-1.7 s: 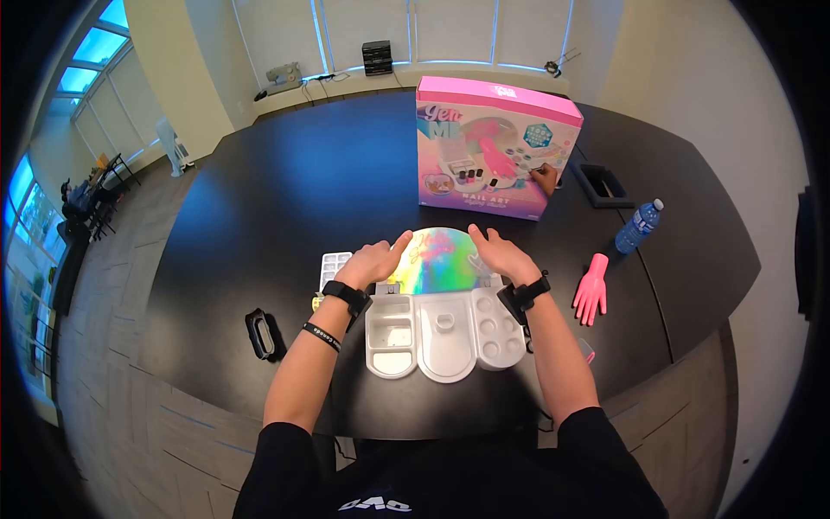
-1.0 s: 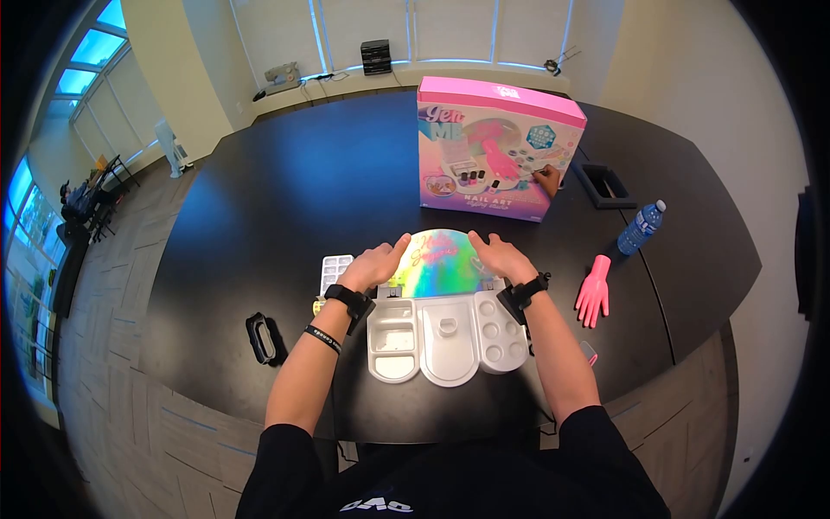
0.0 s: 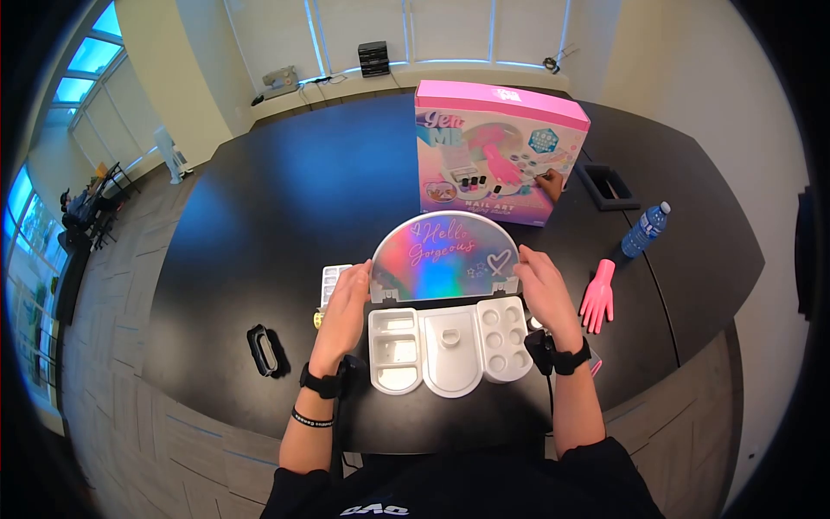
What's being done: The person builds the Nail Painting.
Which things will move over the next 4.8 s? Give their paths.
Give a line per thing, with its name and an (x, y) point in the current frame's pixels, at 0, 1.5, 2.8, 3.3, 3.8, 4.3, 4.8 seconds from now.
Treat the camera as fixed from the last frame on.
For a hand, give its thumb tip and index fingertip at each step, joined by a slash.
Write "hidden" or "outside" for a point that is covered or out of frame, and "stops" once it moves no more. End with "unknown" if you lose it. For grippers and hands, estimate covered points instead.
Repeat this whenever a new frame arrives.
holographic semicircular mirror panel: (444, 257) (447, 286) stops
left hand: (360, 269)/(370, 262) (363, 302)/(375, 290) (360, 304)/(374, 294) (361, 306)/(374, 294) (363, 308)/(374, 295) stops
right hand: (516, 263)/(522, 245) (516, 297)/(518, 277) (512, 305)/(515, 279) (509, 309)/(515, 281) (508, 312)/(516, 281) stops

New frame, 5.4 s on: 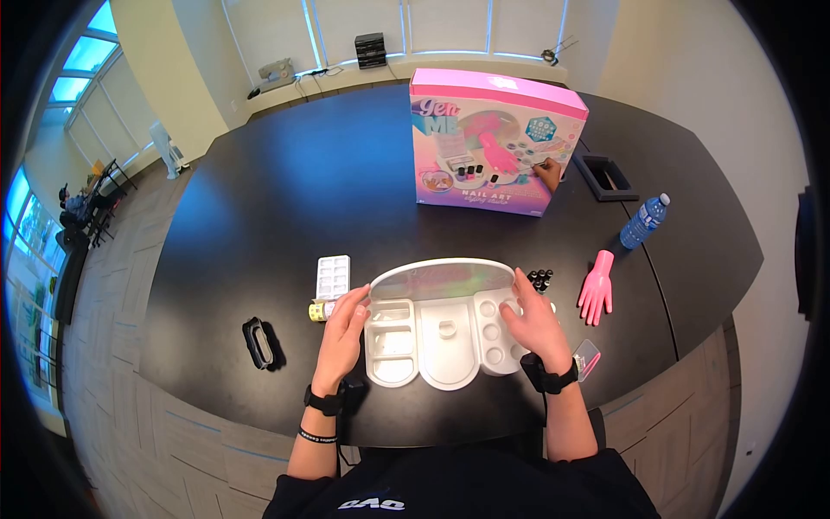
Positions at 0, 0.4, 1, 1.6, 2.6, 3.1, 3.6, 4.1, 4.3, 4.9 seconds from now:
pink mannequin hand: (597, 288) (597, 288) (595, 281) (599, 278) (482, 323) (461, 336) (451, 337) stops
left hand: (362, 303)/(368, 284) (361, 307)/(360, 284) (351, 314)/(354, 299) (351, 317)/(353, 295) (451, 380)/(449, 314) (452, 388)/(454, 324) (438, 382)/(443, 323) (433, 380)/(441, 322) stops
right hand: (500, 303)/(518, 267) (539, 286)/(558, 250) (579, 294)/(606, 264) (584, 298)/(613, 258) (465, 364)/(493, 293) (445, 377)/(469, 310) (449, 357)/(461, 313) stops

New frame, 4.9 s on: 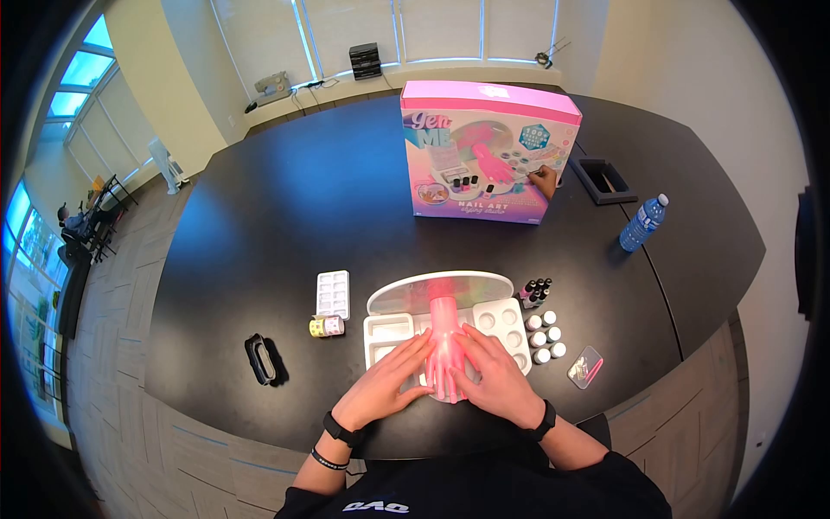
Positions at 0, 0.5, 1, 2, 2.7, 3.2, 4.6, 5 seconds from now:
left hand: (431, 391)/(436, 336) (431, 390)/(437, 337) (434, 387)/(437, 332) (441, 378)/(435, 324) (367, 335)/(360, 309) (349, 296)/(323, 267) (355, 294)/(299, 255) (370, 306)/(306, 276)
right hand: (452, 368)/(457, 332) (449, 369)/(455, 332) (449, 369)/(456, 328) (447, 366)/(452, 322) (502, 344)/(512, 310) (541, 332)/(545, 308) (540, 336)/(543, 318) (536, 340)/(539, 321)

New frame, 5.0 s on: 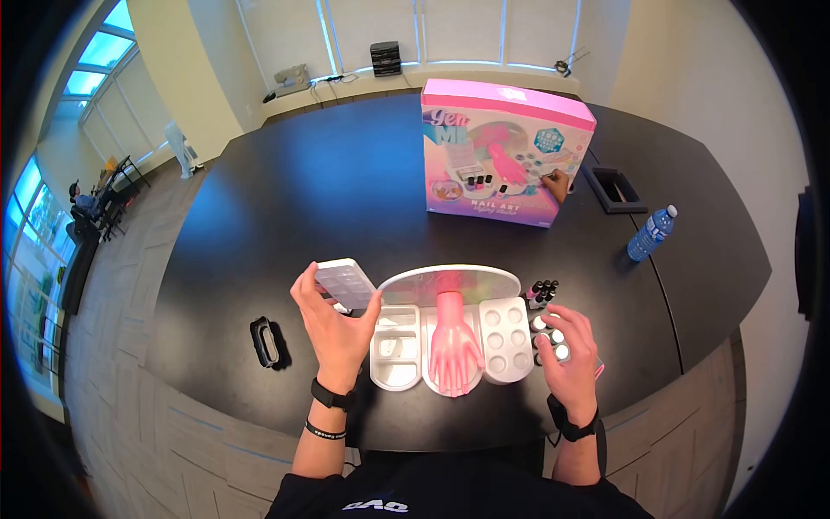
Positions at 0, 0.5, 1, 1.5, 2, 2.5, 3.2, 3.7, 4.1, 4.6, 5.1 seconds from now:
white compartment case of nails: (346, 284) (376, 300) (388, 300) stops
yellow sticker roll: (325, 313) (325, 313) (325, 313) (325, 313) (325, 313) (325, 313) (325, 313) (325, 312) (325, 311) (327, 317) (381, 344)
left hand: (379, 293)/(318, 260) (399, 308)/(350, 274) (409, 309)/(365, 276) (411, 310)/(371, 275) (411, 310)/(373, 276) (410, 313)/(375, 281) (329, 299)/(310, 271) (325, 324)/(327, 284) (326, 318)/(330, 284) (331, 324)/(329, 306) (382, 351)/(385, 333)
right hand: (540, 338)/(544, 319) (539, 339)/(543, 320) (534, 340)/(538, 321) (530, 342)/(533, 324) (527, 345)/(529, 327) (527, 346)/(531, 328) (540, 340)/(543, 321) (536, 339)/(540, 321) stops

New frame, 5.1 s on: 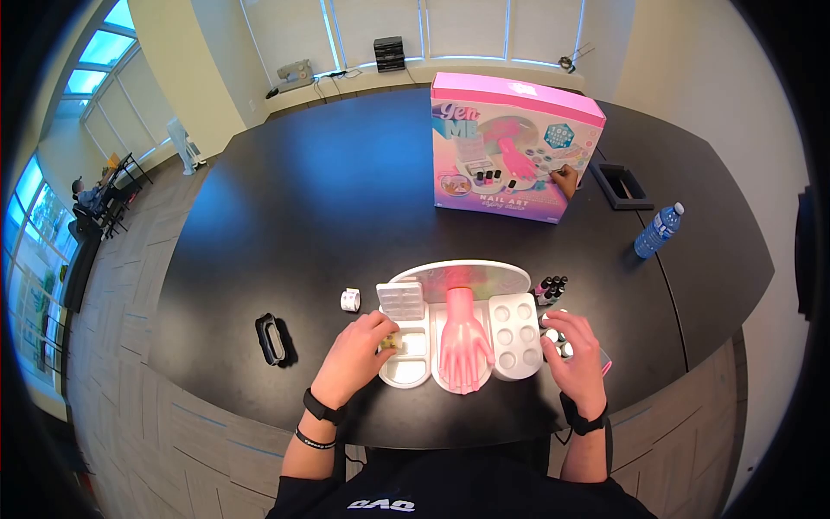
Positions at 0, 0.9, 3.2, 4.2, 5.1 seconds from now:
pale pink sticker roll: (350, 300) (350, 300) (347, 304) (407, 337) (413, 341)
left hand: (391, 347)/(395, 330) (392, 351)/(397, 328) (351, 311)/(350, 289) (408, 347)/(409, 326) (414, 350)/(415, 332)

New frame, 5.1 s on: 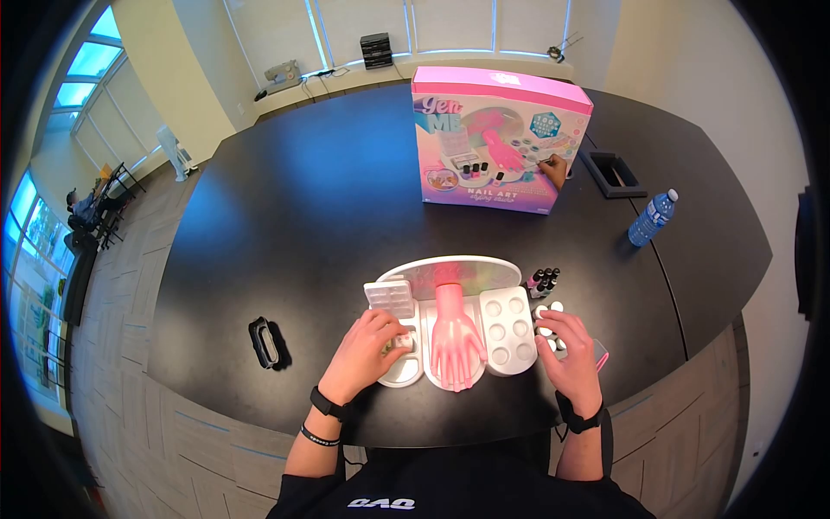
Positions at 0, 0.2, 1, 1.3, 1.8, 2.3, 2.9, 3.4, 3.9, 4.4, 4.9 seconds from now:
nail polish bottle with black cap: (532, 288) (532, 288) (532, 288) (532, 288) (532, 288) (532, 288) (532, 288) (532, 288) (531, 285) (524, 292) (458, 341)
left hand: (405, 349)/(405, 331) (405, 349)/(405, 331) (397, 346)/(397, 332) (398, 346)/(395, 334) (399, 346)/(395, 335) (399, 343)/(392, 336) (384, 331)/(381, 328) (369, 327)/(372, 318) (368, 328)/(368, 319) (390, 336)/(390, 318) (444, 357)/(443, 332)
right hand: (538, 337)/(540, 322) (538, 337)/(539, 322) (537, 337)/(539, 322) (537, 337)/(540, 322) (537, 337)/(540, 323) (540, 335)/(542, 321) (552, 297)/(556, 279) (535, 275)/(543, 264) (536, 273)/(543, 265) (530, 286)/(540, 276) (458, 343)/(467, 326)

